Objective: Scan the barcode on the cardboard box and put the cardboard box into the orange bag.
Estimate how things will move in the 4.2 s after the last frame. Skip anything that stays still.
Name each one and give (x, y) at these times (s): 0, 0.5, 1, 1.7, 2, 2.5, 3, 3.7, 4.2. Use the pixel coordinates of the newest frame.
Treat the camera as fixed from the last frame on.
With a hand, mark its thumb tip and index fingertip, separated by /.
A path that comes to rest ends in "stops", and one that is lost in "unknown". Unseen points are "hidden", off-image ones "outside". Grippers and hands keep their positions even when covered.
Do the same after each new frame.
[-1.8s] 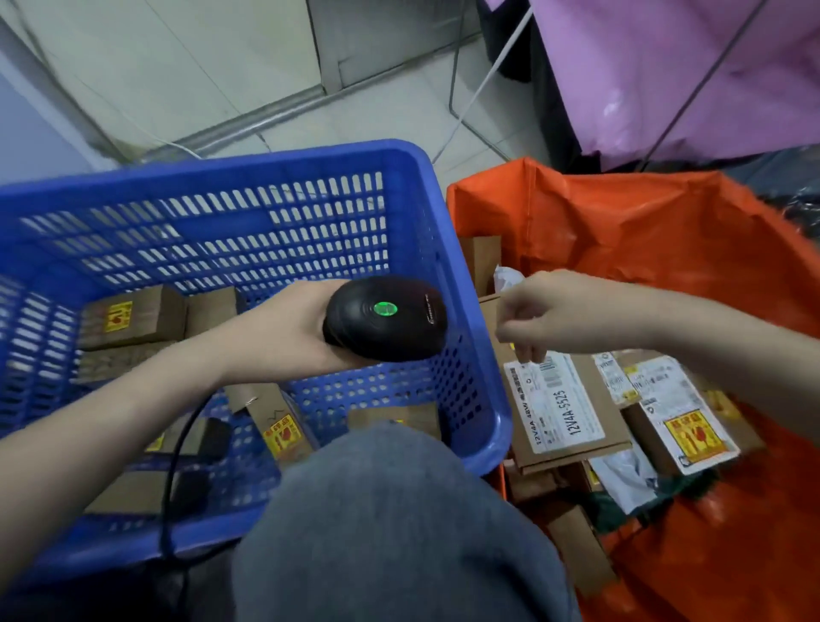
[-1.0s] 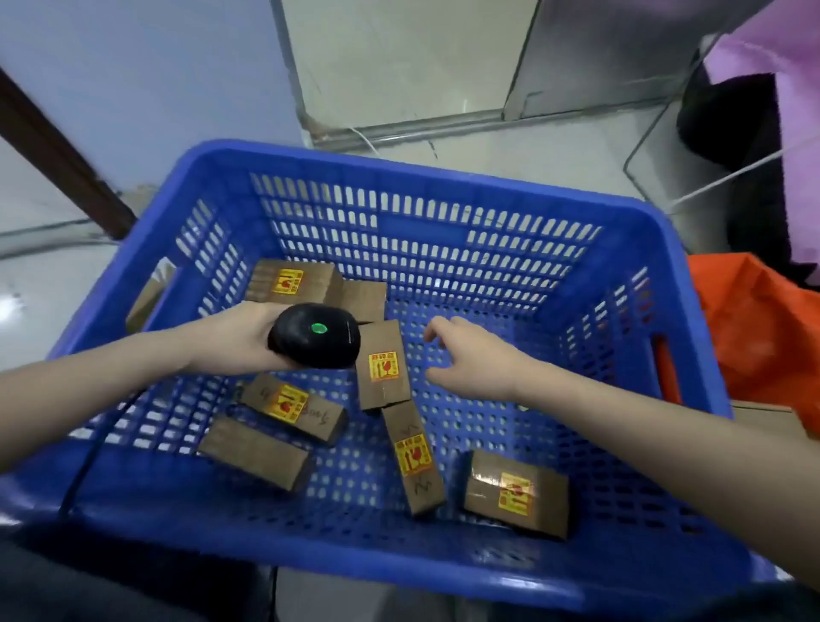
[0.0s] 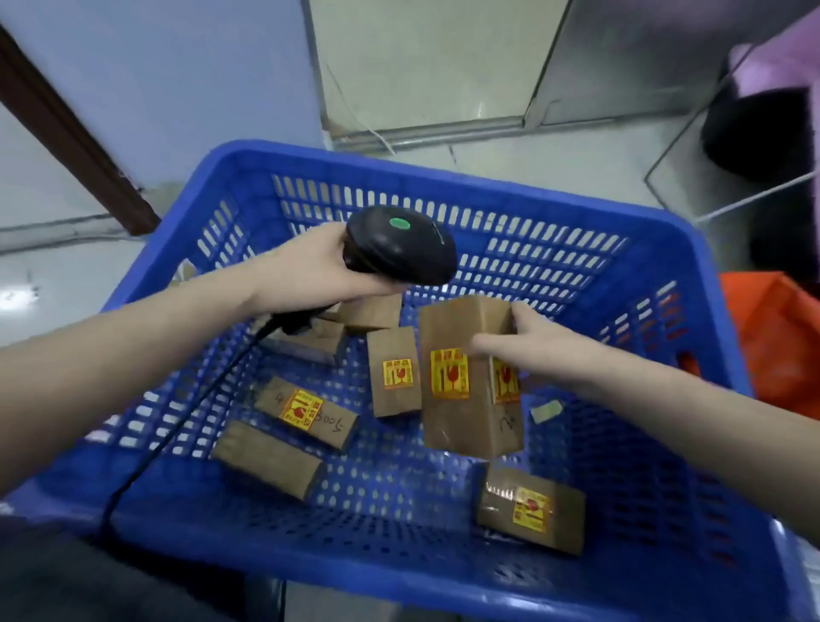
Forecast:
black barcode scanner: (391, 250) (460, 209) (463, 197) (435, 173) (461, 278) (441, 283) (424, 284) (490, 267) (803, 303)
cardboard box with fragile stickers: (470, 377) (617, 283) (583, 268) (609, 268) (627, 281) (616, 287) (618, 290) (682, 258) outside
left hand: (413, 292)/(414, 270) (539, 244)/(515, 208) (525, 212)/(520, 194) (483, 211)/(475, 199) (489, 358)/(490, 253) (463, 364)/(471, 265) (446, 363)/(465, 284) (515, 327)/(504, 256) (791, 351)/(763, 346)
right hand: (458, 339)/(479, 319) (668, 236)/(609, 235) (674, 190)/(585, 223) (635, 227)/(588, 220) (635, 220)/(581, 230) (620, 223)/(575, 230) (616, 227)/(575, 236) (679, 209)/(632, 213) outside

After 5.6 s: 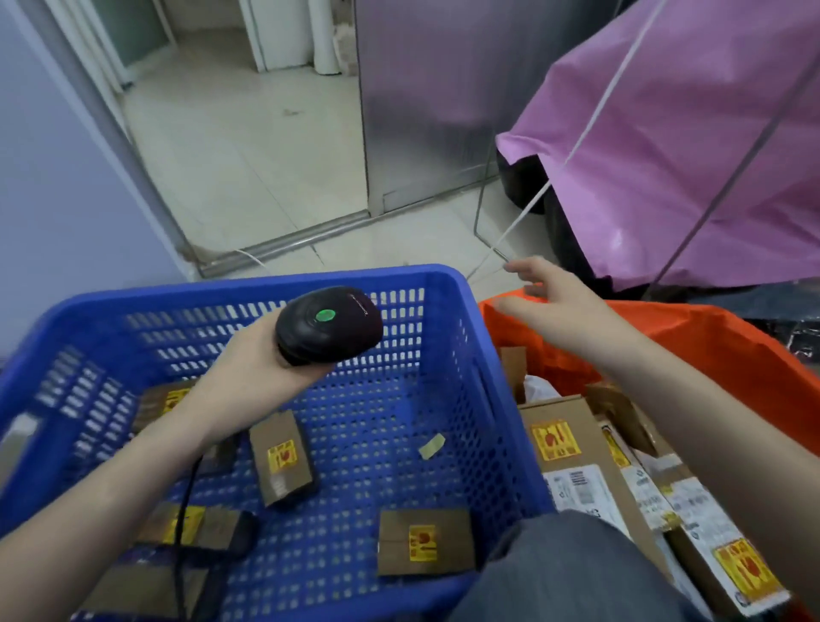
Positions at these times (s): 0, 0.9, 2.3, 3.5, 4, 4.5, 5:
black barcode scanner: (328, 327) (237, 440) (95, 305) (113, 314) (151, 318) (140, 313) (148, 314)
cardboard box with fragile stickers: (281, 458) (283, 458) (286, 256) (306, 314) (316, 303) stops
left hand: (340, 359)/(335, 320) (238, 463)/(233, 467) (140, 332)/(173, 319) (166, 330)/(161, 337) (188, 335)/(194, 330) (173, 342)/(164, 351) (181, 333)/(180, 326)
right hand: (490, 297)/(497, 260) (276, 453)/(315, 425) (273, 247)/(273, 259) (260, 314)/(309, 283) (270, 301)/(326, 271) (268, 301)/(322, 274) (269, 296)/(319, 273)

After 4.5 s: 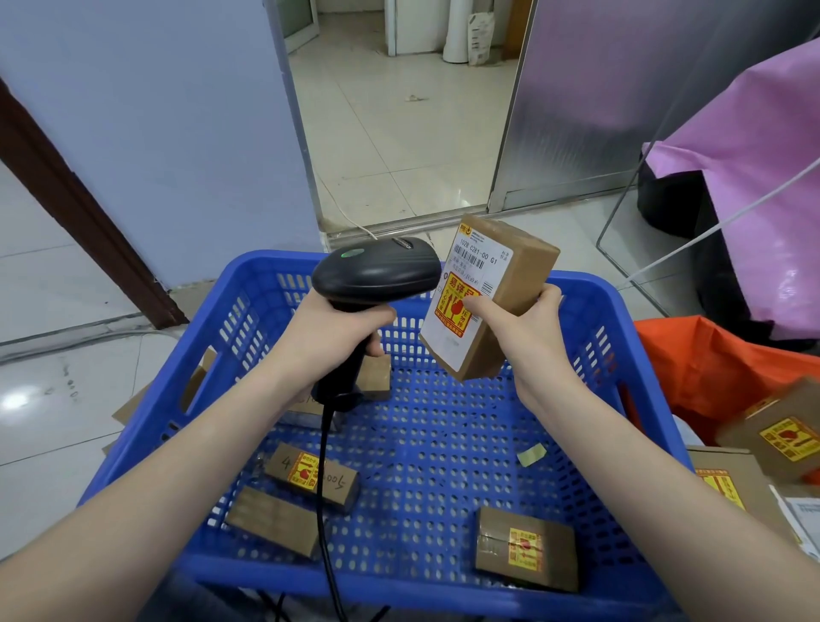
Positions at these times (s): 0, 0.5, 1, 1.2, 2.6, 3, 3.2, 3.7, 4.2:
black barcode scanner: (370, 282) (377, 284) (447, 277) (556, 277) (763, 390) (605, 336) (510, 351) (453, 425) (435, 451)
cardboard box with fragile stickers: (488, 298) (487, 294) (571, 248) (696, 253) (784, 486) (792, 462) stops
left hand: (388, 313)/(386, 321) (399, 307)/(401, 300) (466, 307)/(456, 304) (565, 307)/(558, 314) (768, 418)/(761, 407) (608, 370)/(612, 350) (513, 382)/(514, 352) (452, 450)/(453, 448) (434, 473)/(431, 467)
right hand: (470, 290)/(520, 272) (474, 286)/(517, 271) (595, 230)/(621, 221) (731, 243)/(788, 211) outside (731, 361)/(747, 301) (605, 377)/(617, 315) (504, 487)/(503, 428) (490, 531)/(481, 470)

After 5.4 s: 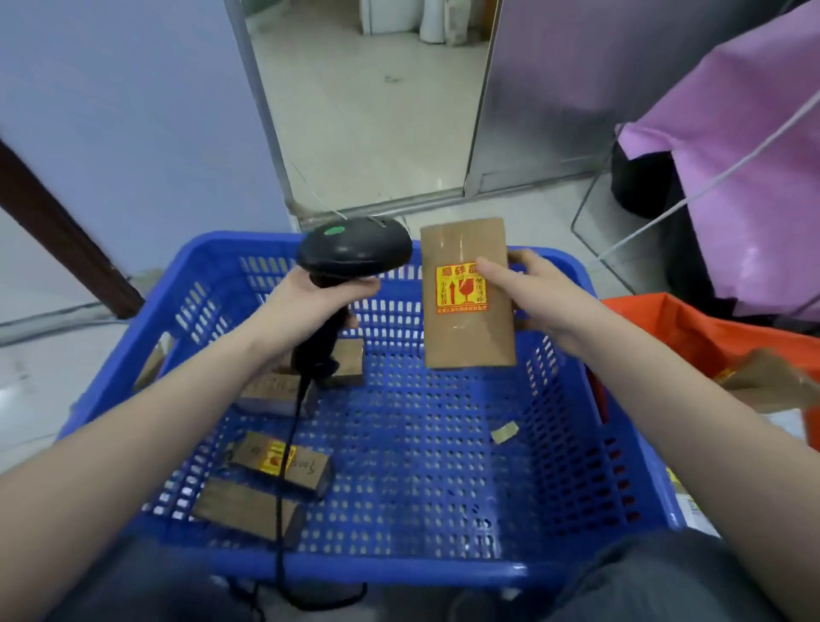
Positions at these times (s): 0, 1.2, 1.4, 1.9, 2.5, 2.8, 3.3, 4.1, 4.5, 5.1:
black barcode scanner: (348, 262) (313, 242) (301, 231) (294, 250) (291, 250) (301, 252) (455, 264) (496, 296) (390, 254) (132, 287)
taped cardboard box with fragile stickers: (466, 294) (412, 275) (428, 261) (428, 254) (429, 255) (422, 243) (568, 252) (641, 363) stops
left hand: (387, 283)/(381, 279) (370, 251)/(379, 244) (345, 242)/(347, 243) (347, 265)/(331, 273) (339, 265)/(320, 276) (354, 266)/(350, 265) (508, 276)/(513, 262) (538, 313)/(527, 303) (443, 280)/(425, 265) (175, 301)/(177, 294)
right hand: (472, 255)/(482, 253) (422, 233)/(406, 244) (440, 222)/(413, 236) (418, 246)/(430, 219) (418, 248)/(429, 219) (456, 212)/(423, 212) (591, 229)/(579, 235) (693, 332)/(713, 328) (592, 246)/(616, 226) (323, 261)/(348, 228)

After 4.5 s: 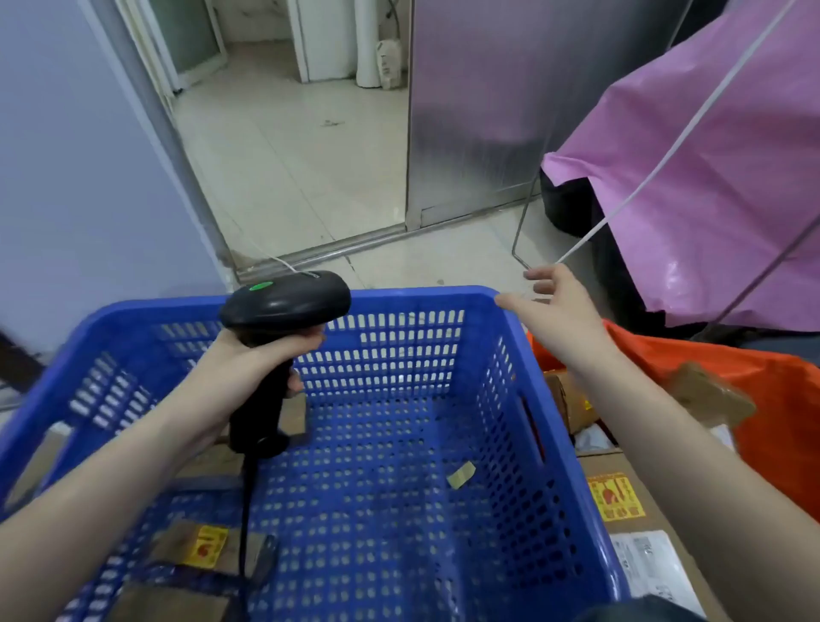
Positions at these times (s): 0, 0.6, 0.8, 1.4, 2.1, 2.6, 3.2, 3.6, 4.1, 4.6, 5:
black barcode scanner: (278, 326) outside (7, 413) (141, 416) (134, 388) (30, 297) (138, 301) (159, 313) (176, 340) (183, 375) (187, 371)
cardboard box with fragile stickers: (199, 416) (199, 416) (199, 416) (220, 415) (221, 401) (211, 317) (295, 289) (296, 307) (330, 345) (344, 331) (342, 332)
left hand: (334, 350)/(326, 329) (25, 406)/(31, 397) (53, 425)/(54, 418) (160, 425)/(157, 435) (154, 400)/(154, 396) (92, 319)/(84, 309) (203, 304)/(214, 274) (202, 314)/(225, 288) (238, 365)/(239, 331) (221, 407)/(217, 389) (211, 405)/(206, 394)
right hand: (498, 290)/(522, 267) (210, 337)/(242, 296) (182, 383)/(213, 327) (228, 442)/(232, 377) (231, 421)/(232, 362) (233, 346)/(243, 276) (354, 314)/(303, 331) (349, 309)/(314, 337) (329, 335)/(349, 293) (346, 328)/(364, 277) (346, 330)/(361, 280)

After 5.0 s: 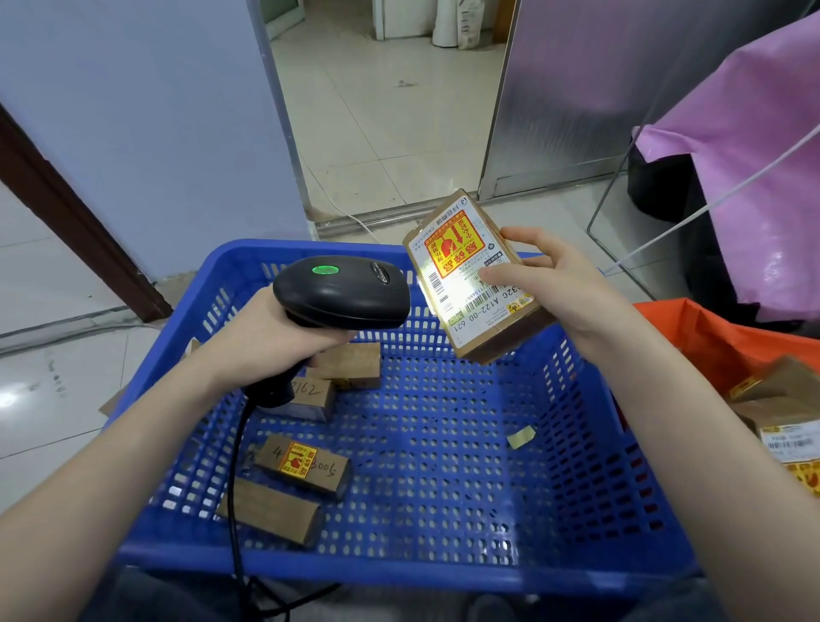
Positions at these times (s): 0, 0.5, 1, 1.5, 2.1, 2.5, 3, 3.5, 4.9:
black barcode scanner: (338, 296) (344, 299) (380, 277) (548, 334) (595, 367) (505, 308) (292, 286) (258, 343) (255, 255)
cardboard box with fragile stickers: (477, 276) (477, 275) (508, 243) (769, 294) (700, 441) (710, 419) (710, 419) hidden hidden
cardboard box with handwritten 8162: (302, 396) (302, 396) (302, 396) (302, 396) (302, 396) (302, 396) (302, 396) (302, 396) (342, 327)
left hand: (357, 328)/(350, 318) (352, 328)/(348, 313) (396, 312)/(390, 291) (561, 377)/(555, 337) (594, 402)/(614, 366) (507, 344)/(506, 356) (314, 321)/(320, 280) (266, 360)/(262, 351) (284, 281)/(269, 288)
right hand: (478, 275)/(490, 231) (477, 275)/(488, 232) (512, 239)/(535, 197) (763, 302)/(802, 256) (723, 435)/(710, 423) (688, 329)/(696, 286) (424, 296)/(433, 241) (310, 380)/(324, 330) (356, 311)/(369, 290)

